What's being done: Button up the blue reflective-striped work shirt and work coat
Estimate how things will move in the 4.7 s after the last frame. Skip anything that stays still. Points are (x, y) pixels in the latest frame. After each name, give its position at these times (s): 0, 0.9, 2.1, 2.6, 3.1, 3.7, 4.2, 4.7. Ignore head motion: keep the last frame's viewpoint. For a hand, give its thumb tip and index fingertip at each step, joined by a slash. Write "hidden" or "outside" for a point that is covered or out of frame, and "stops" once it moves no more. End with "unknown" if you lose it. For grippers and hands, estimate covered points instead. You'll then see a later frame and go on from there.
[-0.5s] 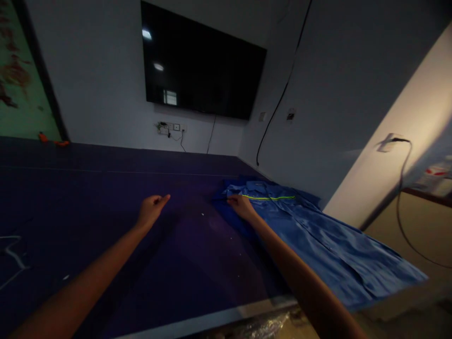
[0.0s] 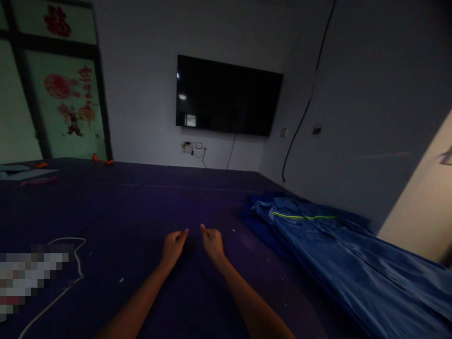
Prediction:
blue reflective-striped work shirt layered with dark blue coat: (339, 259) (339, 259) (339, 259) (339, 259) (339, 259) (307, 241) (263, 245) (203, 250)
left hand: (190, 229)/(180, 244) (190, 237)/(205, 228) (180, 237)/(205, 229) (187, 237)/(200, 226) (183, 231)/(181, 216) (190, 234)/(193, 221) (194, 230)/(198, 228) (164, 228)/(159, 214)
right hand: (201, 226)/(207, 242) (198, 240)/(183, 228) (205, 233)/(182, 229) (186, 248)/(191, 223) (247, 220)/(268, 212) (273, 219)/(270, 220) unknown

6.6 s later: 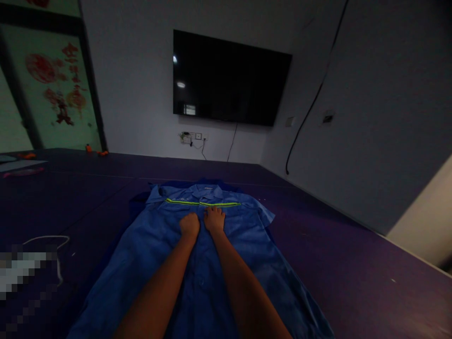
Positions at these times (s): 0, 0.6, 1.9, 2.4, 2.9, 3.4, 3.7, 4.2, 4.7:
blue reflective-striped work shirt layered with dark blue coat: (202, 259) (200, 249) stops
left hand: (193, 219)/(194, 220) (199, 208)/(198, 209) (200, 203)/(201, 196) (200, 203)/(200, 202) stops
right hand: (206, 213)/(207, 210) (208, 207)/(209, 208) (206, 201)/(203, 196) (203, 204)/(201, 200) (206, 204)/(203, 205) (202, 204)/(203, 205) stops

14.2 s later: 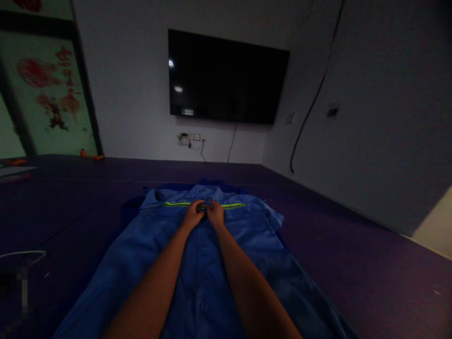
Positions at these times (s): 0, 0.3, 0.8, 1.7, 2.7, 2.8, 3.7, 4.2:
blue reflective-striped work shirt layered with dark blue coat: (203, 260) (204, 259) (204, 259) (201, 277) (203, 284) stops
left hand: (201, 213)/(205, 201) (206, 209)/(205, 202) (198, 206)/(196, 214) (199, 230)/(201, 227) (197, 223)/(200, 224) stops
right hand: (207, 206)/(207, 205) (212, 202)/(211, 203) (210, 211)/(206, 203) (208, 227)/(200, 221) stops

